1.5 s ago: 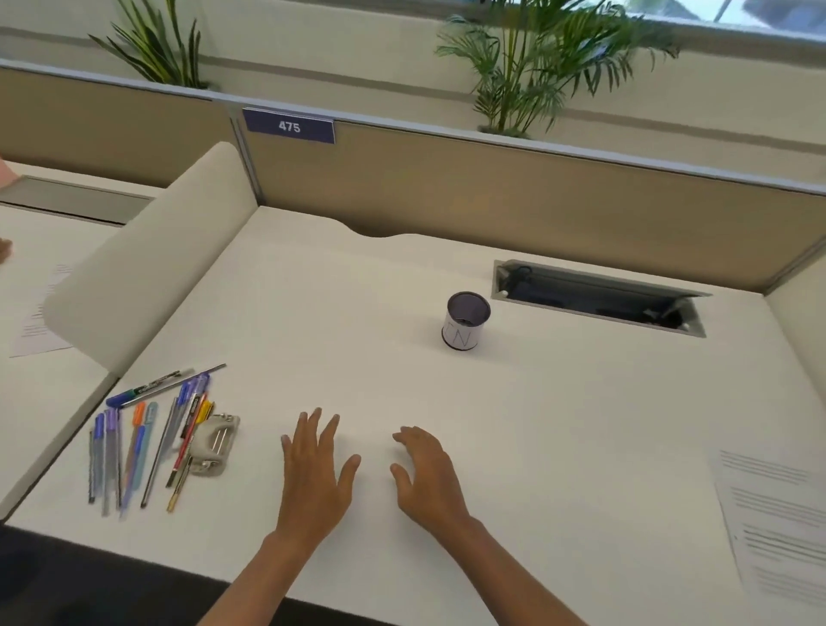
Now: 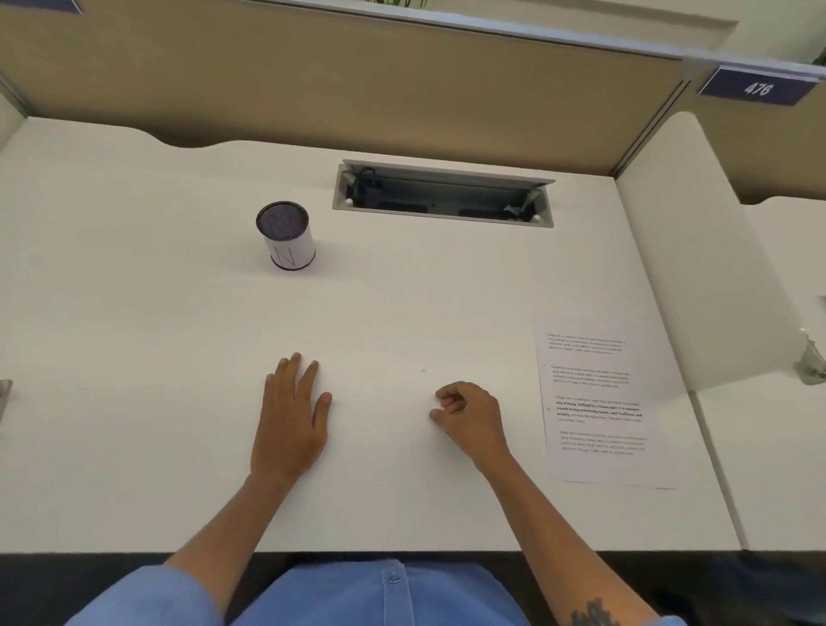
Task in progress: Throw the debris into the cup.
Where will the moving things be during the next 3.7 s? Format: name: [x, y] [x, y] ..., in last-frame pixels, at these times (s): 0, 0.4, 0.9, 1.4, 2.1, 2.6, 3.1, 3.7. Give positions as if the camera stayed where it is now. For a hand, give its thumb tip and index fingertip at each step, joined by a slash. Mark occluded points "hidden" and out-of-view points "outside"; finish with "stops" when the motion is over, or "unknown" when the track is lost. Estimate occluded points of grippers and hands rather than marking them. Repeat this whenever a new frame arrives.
right hand: [435, 418]/[439, 401] [430, 403]/[438, 394] [426, 379]/[428, 373] [435, 375]/[427, 379] [440, 384]/[427, 372] [457, 370]/[443, 361] [375, 241]/[355, 224] [293, 205]/[292, 206]

